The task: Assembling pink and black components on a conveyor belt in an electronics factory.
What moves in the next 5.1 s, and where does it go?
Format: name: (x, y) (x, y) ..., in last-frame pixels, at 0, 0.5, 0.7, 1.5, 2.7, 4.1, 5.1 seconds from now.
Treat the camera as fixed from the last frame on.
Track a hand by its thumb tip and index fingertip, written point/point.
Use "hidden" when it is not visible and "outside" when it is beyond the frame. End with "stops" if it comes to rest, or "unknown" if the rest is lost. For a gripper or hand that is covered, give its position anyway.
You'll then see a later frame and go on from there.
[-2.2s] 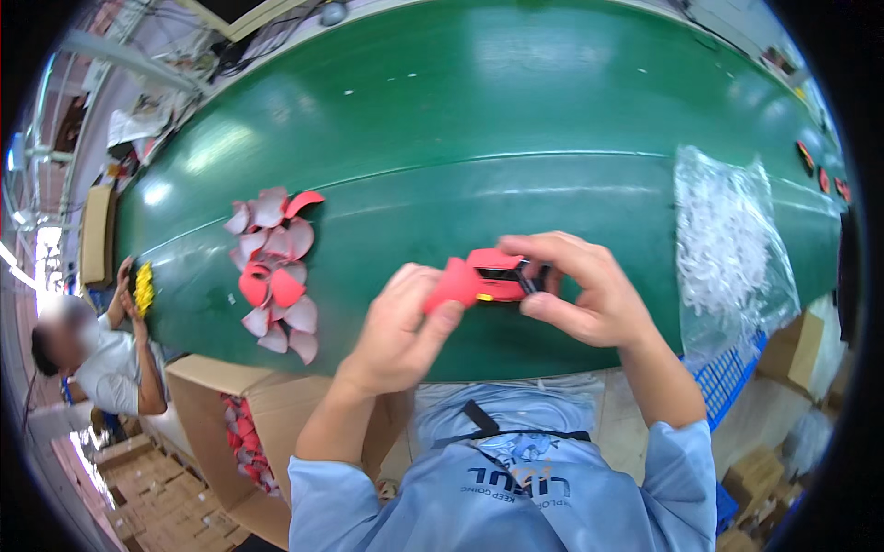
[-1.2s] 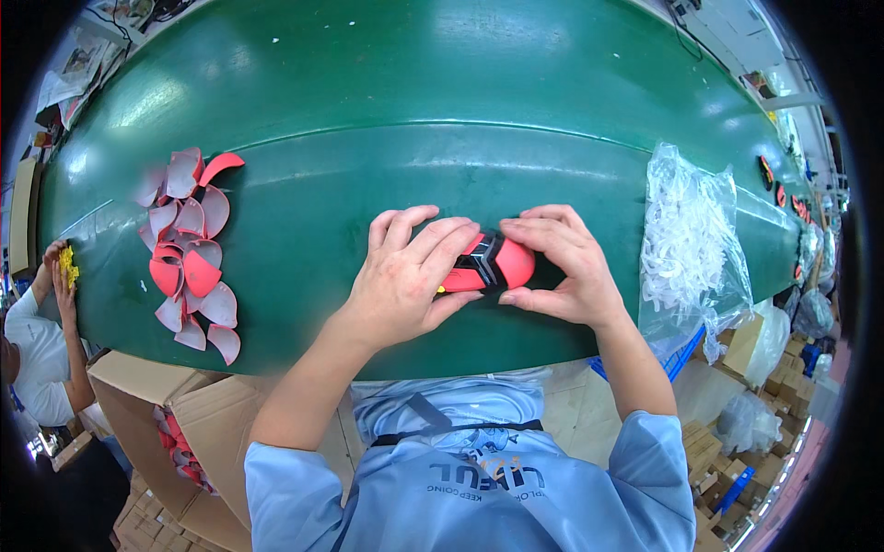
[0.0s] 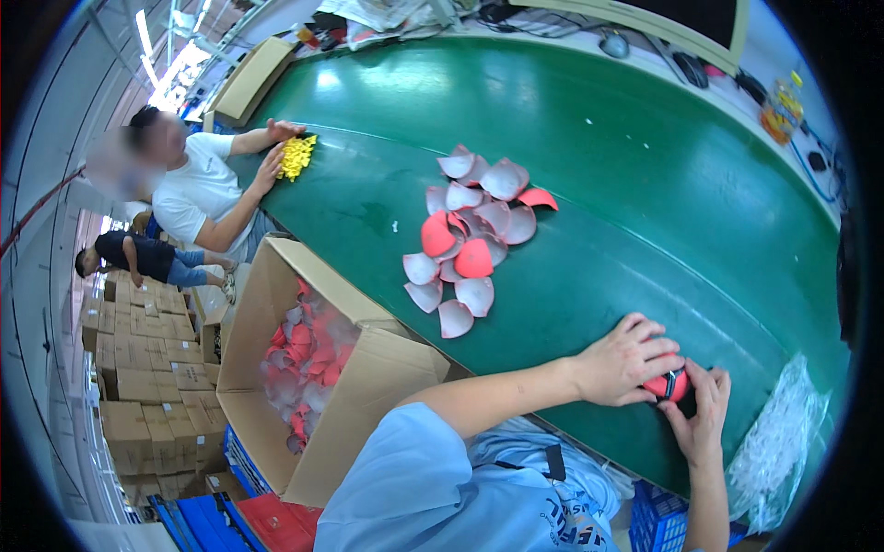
pink and black computer mouse: (666, 384) (682, 359) (686, 373) (677, 392) (695, 375) (697, 353) (718, 177)
pink curved mouse cover: (678, 385) (695, 367) (699, 381) hidden (701, 384) (704, 348) (701, 153)
left hand: (648, 397)/(677, 358) (631, 388)/(667, 345) (630, 396)/(668, 353) (660, 406)/(676, 395) (637, 388)/(674, 373) (640, 377)/(659, 311) (670, 269)/(663, 218)
right hand: (659, 409)/(689, 363) (643, 402)/(674, 351) (645, 414)/(677, 362) (660, 413)/(692, 371) (732, 334)/(714, 296) (664, 374)/(689, 326) (681, 324)/(688, 312)

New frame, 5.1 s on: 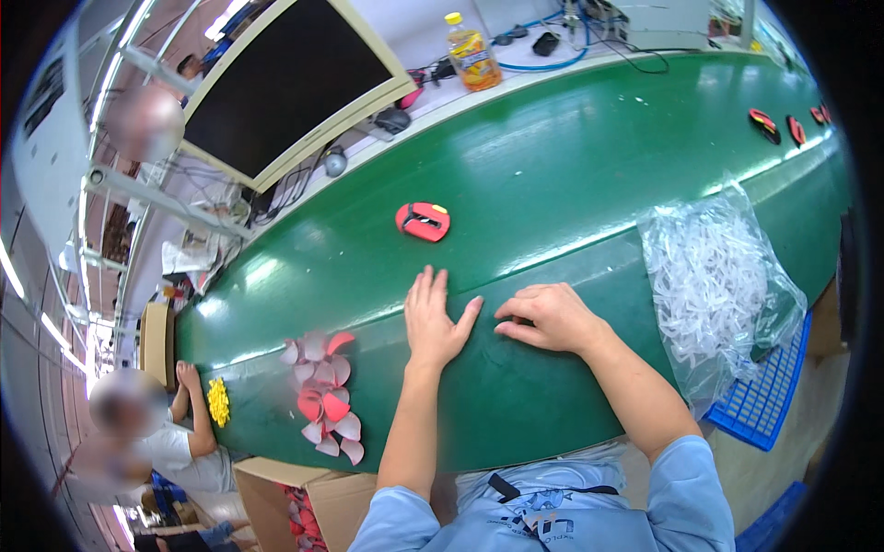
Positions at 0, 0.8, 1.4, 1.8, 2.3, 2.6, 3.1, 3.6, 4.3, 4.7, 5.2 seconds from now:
small clear plastic strip: hidden hidden hidden hidden hidden hidden hidden (757, 271) (536, 275) stops
left hand: (475, 295)/(439, 267) (486, 275)/(468, 268) (520, 314)/(509, 284) (509, 300)/(494, 274) (505, 305)/(494, 284) (493, 305)/(477, 276) (481, 299)/(481, 273) (506, 298)/(505, 280) (523, 291)/(526, 300) (518, 281)/(524, 297) (527, 284)/(525, 293)
right hand: (504, 328)/(505, 314) (527, 279)/(527, 271) (496, 317)/(500, 304) (487, 316)/(490, 304) (483, 317)/(487, 308) (479, 320)/(479, 310) (719, 287)/(728, 276) (750, 274)/(754, 274) (551, 276)/(544, 270) (548, 279)/(544, 274) (543, 280)/(544, 278)

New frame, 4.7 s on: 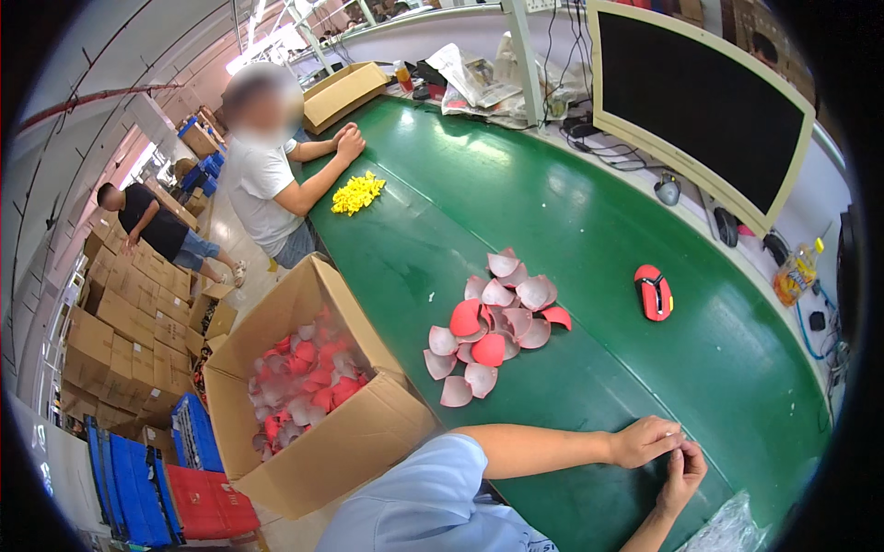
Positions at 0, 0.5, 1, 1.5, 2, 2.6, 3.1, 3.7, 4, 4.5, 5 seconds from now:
small clear plastic strip: (681, 439) (680, 444) (670, 443) (646, 426) (659, 401) (683, 419) (697, 429) (697, 426) (683, 426) stops
left hand: (677, 438)/(661, 445) (677, 445)/(664, 444) (671, 444)/(660, 444) (647, 423)/(636, 429) (646, 408)/(652, 396) unknown
right hand: (673, 450)/(675, 444) (675, 449)/(675, 448) (665, 451)/(667, 449) (643, 434)/(645, 426) (663, 419)/(656, 413) (686, 419)/(685, 415) (686, 449)/(702, 428) (696, 436)/(696, 433) (680, 436)/(679, 434) stops

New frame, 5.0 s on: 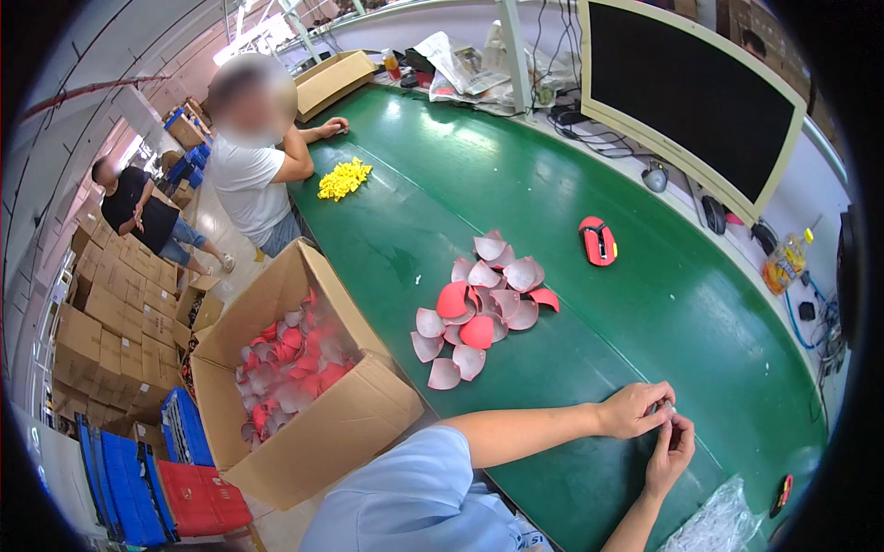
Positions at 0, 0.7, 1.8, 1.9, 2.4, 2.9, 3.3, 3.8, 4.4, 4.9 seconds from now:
small clear plastic strip: (670, 408) (674, 422) hidden (786, 480) (762, 371) (651, 443) (601, 454) (598, 452) hidden hidden
pink and black computer mouse: hidden hidden (780, 495) (774, 488) (747, 403) (582, 441) (578, 445) (578, 447) (593, 466) (592, 452)
left hand: (667, 412)/(669, 399) (669, 425)/(671, 413) (648, 400)/(656, 384) (636, 409)/(644, 391) (649, 401)/(652, 386) (579, 460)/(617, 410) (571, 466)/(601, 422) (571, 466)/(608, 436) (579, 479)/(612, 447) (581, 397)/(585, 341)

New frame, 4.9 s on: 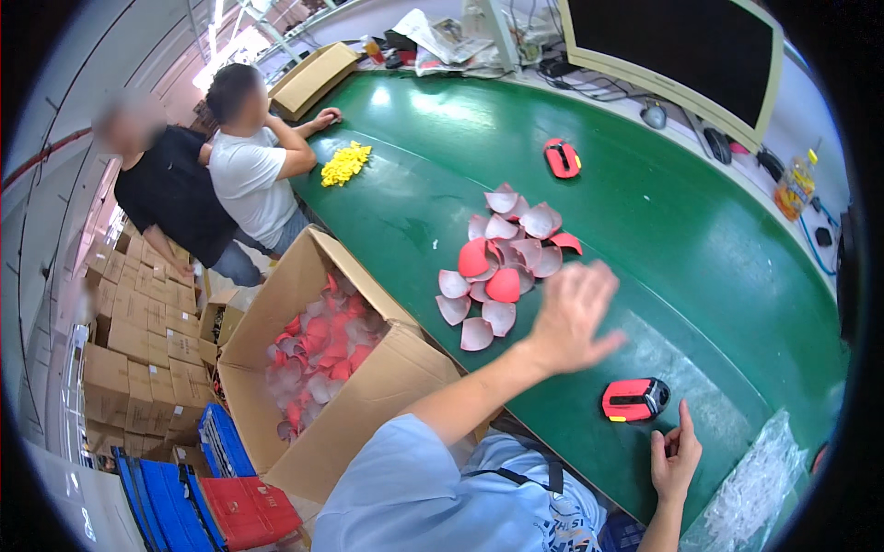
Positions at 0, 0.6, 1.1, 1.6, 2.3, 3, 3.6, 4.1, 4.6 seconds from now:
pink and black computer mouse: (634, 399) (634, 399) (626, 387) (614, 393) (623, 392) (631, 390) stops
pink curved mouse cover: hidden (505, 223) (689, 385) (653, 400) (679, 417) (684, 405) (695, 399) (715, 400) (732, 411)
yellow-capped drink bottle: (797, 185) (797, 185) (797, 185) (797, 185) (797, 185) (787, 181) (783, 220) (423, 439) (457, 420)
left hand: (615, 340)/(610, 281) (544, 233)/(534, 233) (653, 406)/(664, 354) (615, 414)/(652, 371) (611, 416)/(641, 364) (804, 161)/(800, 124) (812, 175)/(796, 148) (436, 438)/(416, 435) (468, 419)/(458, 410)
right hand: (654, 437)/(680, 400) (655, 432)/(662, 415) (694, 397)/(707, 367) (665, 405)/(664, 382) (694, 388)/(681, 379) (679, 386)/(682, 375) (696, 381)/(696, 373) (727, 373)/(723, 363) (745, 391)/(744, 379)

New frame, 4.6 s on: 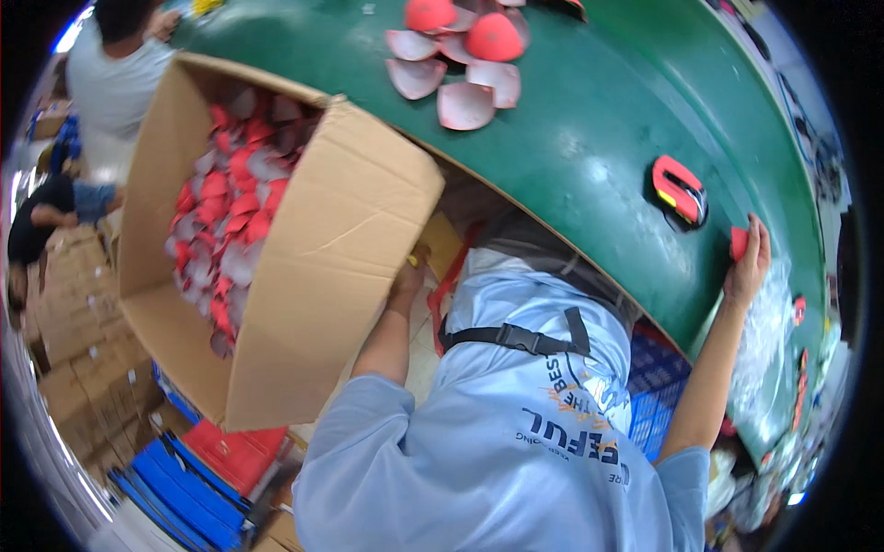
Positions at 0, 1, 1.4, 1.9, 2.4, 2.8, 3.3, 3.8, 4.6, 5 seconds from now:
pink curved mouse cover: (740, 243) (734, 267) (765, 233) hidden hidden hidden hidden hidden hidden hidden
left hand: (431, 254)/(415, 245) (432, 291)/(423, 298) (440, 318)/(430, 324) (445, 304)/(440, 315) (475, 212)/(471, 218) (523, 123)/(521, 125) (529, 106)/(527, 104) (517, 168)/(515, 164) (527, 229)/(527, 223) (479, 278)/(478, 279)
right hand: (754, 226)/(749, 214) (754, 252)/(748, 238) (789, 208)/(776, 186) (559, 216)/(547, 210) (588, 216)/(572, 203) (621, 221)/(605, 212) (629, 210)/(620, 204) (560, 225)/(555, 211) (474, 235)/(483, 219) (573, 402)/(573, 374)

